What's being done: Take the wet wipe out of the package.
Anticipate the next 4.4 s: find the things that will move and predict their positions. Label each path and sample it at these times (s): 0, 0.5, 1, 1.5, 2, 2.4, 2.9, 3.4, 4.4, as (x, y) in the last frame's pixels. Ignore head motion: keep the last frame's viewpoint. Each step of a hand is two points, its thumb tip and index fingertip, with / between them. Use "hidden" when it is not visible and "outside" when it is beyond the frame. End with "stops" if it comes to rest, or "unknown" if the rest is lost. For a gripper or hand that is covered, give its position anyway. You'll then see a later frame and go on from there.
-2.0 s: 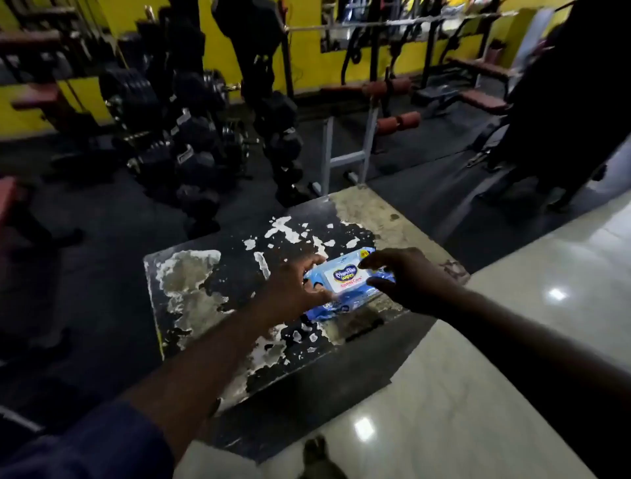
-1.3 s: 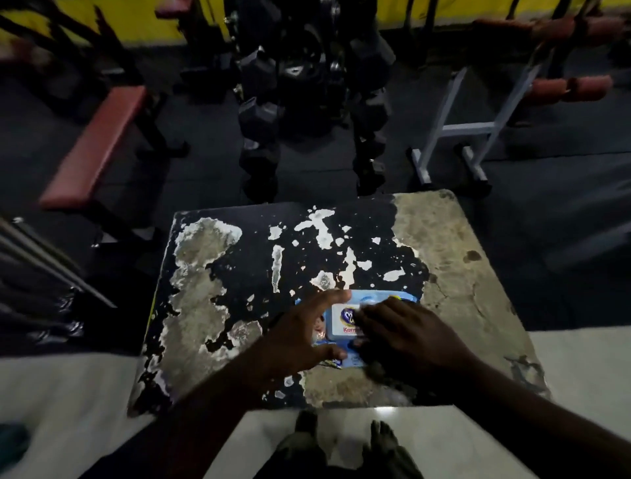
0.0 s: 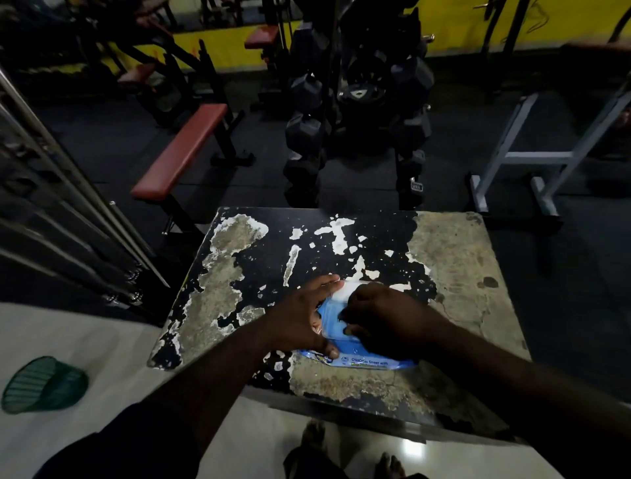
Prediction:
blue wet wipe package with white flip lid: (355, 332) (354, 333) (355, 333) (358, 332) (357, 333) (357, 333) (360, 335) (358, 334) (346, 347)
white wet wipe: hidden hidden hidden (351, 320) (349, 319) (350, 320) (355, 285) (425, 265) (428, 321)
left hand: (336, 357)/(338, 281) (339, 357)/(339, 281) (346, 347)/(340, 278) (346, 348)/(339, 279) (346, 347)/(339, 278) (346, 345)/(338, 279) (355, 342)/(348, 285) (362, 317)/(338, 264) (392, 325)/(402, 294)
right hand: (348, 326)/(347, 323) (357, 332)/(348, 307) (358, 334)/(338, 313) (360, 326)/(363, 317) (351, 319)/(356, 311) (355, 304)/(363, 309) (366, 265)/(367, 265) (403, 237)/(396, 238) (456, 287)/(455, 299)

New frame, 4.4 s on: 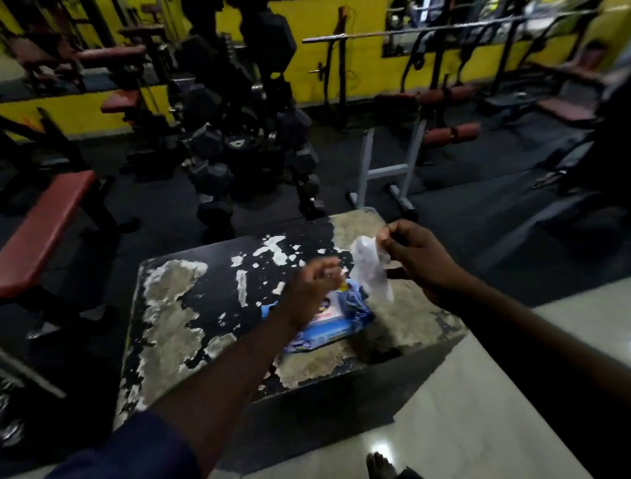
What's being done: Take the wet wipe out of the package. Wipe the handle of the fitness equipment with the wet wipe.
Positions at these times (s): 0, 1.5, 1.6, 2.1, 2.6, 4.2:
white wet wipe: (371, 267) outside outside hidden hidden hidden
left hand: (349, 281)/(345, 264) outside outside unknown

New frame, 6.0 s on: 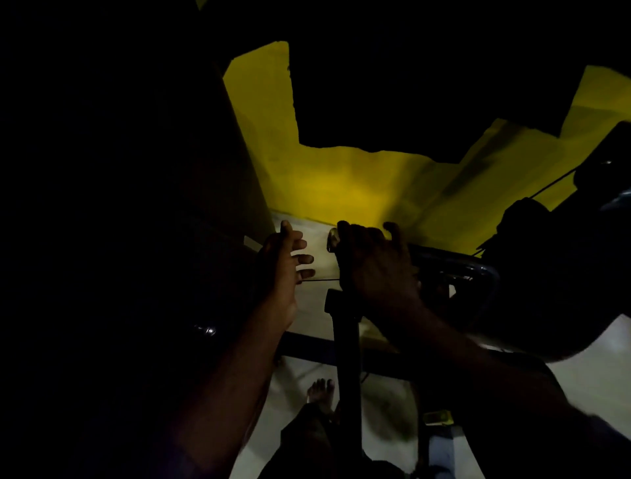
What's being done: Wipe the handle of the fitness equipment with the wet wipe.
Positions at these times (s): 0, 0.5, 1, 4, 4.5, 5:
white wet wipe: hidden hidden (379, 242) hidden (371, 237) (490, 274)
left hand: (287, 224)/(303, 237) (328, 229)/(335, 226) (338, 234)/(340, 230) (344, 237)/(319, 216) (340, 238)/(352, 235) (417, 263)/(404, 233)
right hand: (343, 249)/(347, 228) (366, 259)/(353, 230) (399, 256)/(383, 234) unknown

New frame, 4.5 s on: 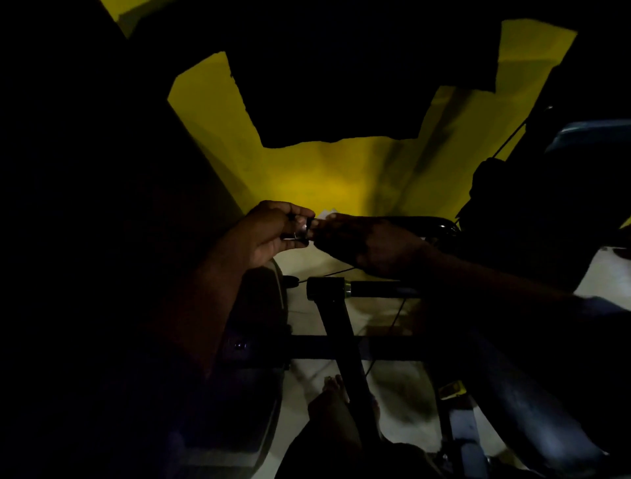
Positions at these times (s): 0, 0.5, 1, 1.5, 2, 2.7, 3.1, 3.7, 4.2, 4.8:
white wet wipe: (327, 216) (446, 231) (466, 242) (454, 283) (454, 269) (439, 240) (427, 278) (396, 276) (383, 281) (360, 292)
left hand: (303, 225)/(314, 219) (377, 234)/(364, 209) (409, 232)/(410, 205) (406, 233)/(410, 206) stops
right hand: (334, 246)/(327, 231) (456, 258)/(447, 232) (451, 257)/(470, 241) (453, 284)/(456, 280) (448, 273)/(444, 268) (440, 262)/(443, 239) (420, 294)/(417, 282) (389, 293)/(387, 282) (367, 303)/(371, 284) (374, 296)/(380, 284)

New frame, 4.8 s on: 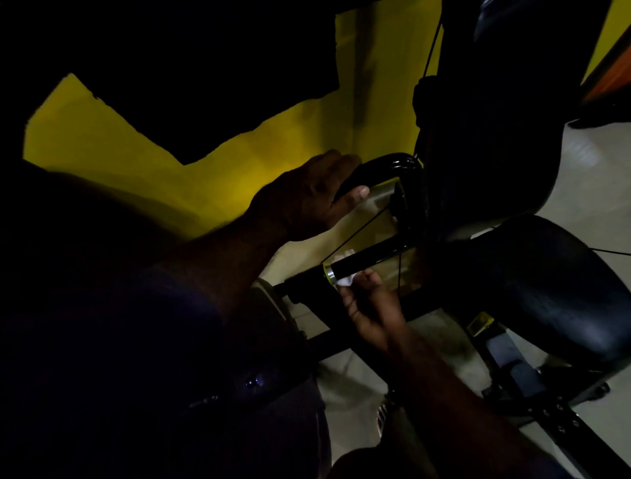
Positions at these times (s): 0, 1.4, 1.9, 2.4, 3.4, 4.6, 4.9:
white wet wipe: (345, 275) (408, 212) (420, 151) (400, 149) (426, 238) (404, 189) (409, 228)
left hand: (359, 188)/(351, 159) (356, 185)/(348, 164) (357, 186)/(346, 172) (361, 183)/(335, 175) (361, 188)/(331, 176) (359, 181)/(333, 179) (359, 181)/(337, 170)
right hand: (361, 272)/(362, 256) (413, 179)/(404, 194) (423, 160)/(414, 156) (410, 180)/(403, 146) (417, 255)/(418, 244) (415, 218)/(396, 201) (415, 254)/(405, 227)

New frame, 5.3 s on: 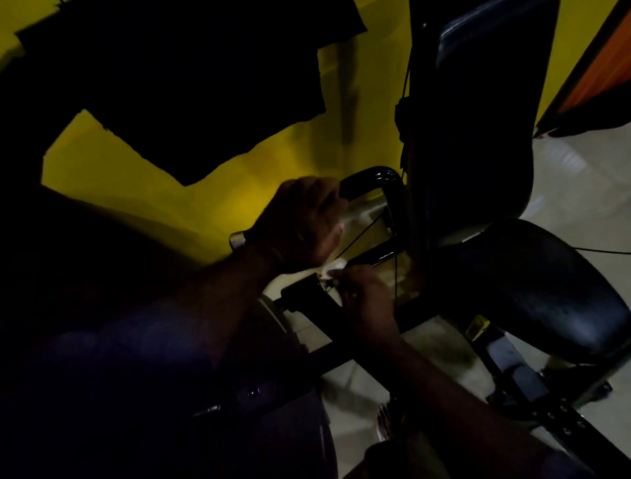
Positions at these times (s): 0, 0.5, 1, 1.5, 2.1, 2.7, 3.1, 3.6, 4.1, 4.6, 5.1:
white wet wipe: (333, 269) (361, 274) (437, 199) outside hidden hidden hidden hidden hidden outside outside
left hand: (337, 221)/(333, 204) (325, 277)/(325, 271) (397, 236)/(396, 219) outside unknown
right hand: (336, 280)/(330, 273) (356, 283)/(357, 273) (445, 212)/(444, 204) outside unknown

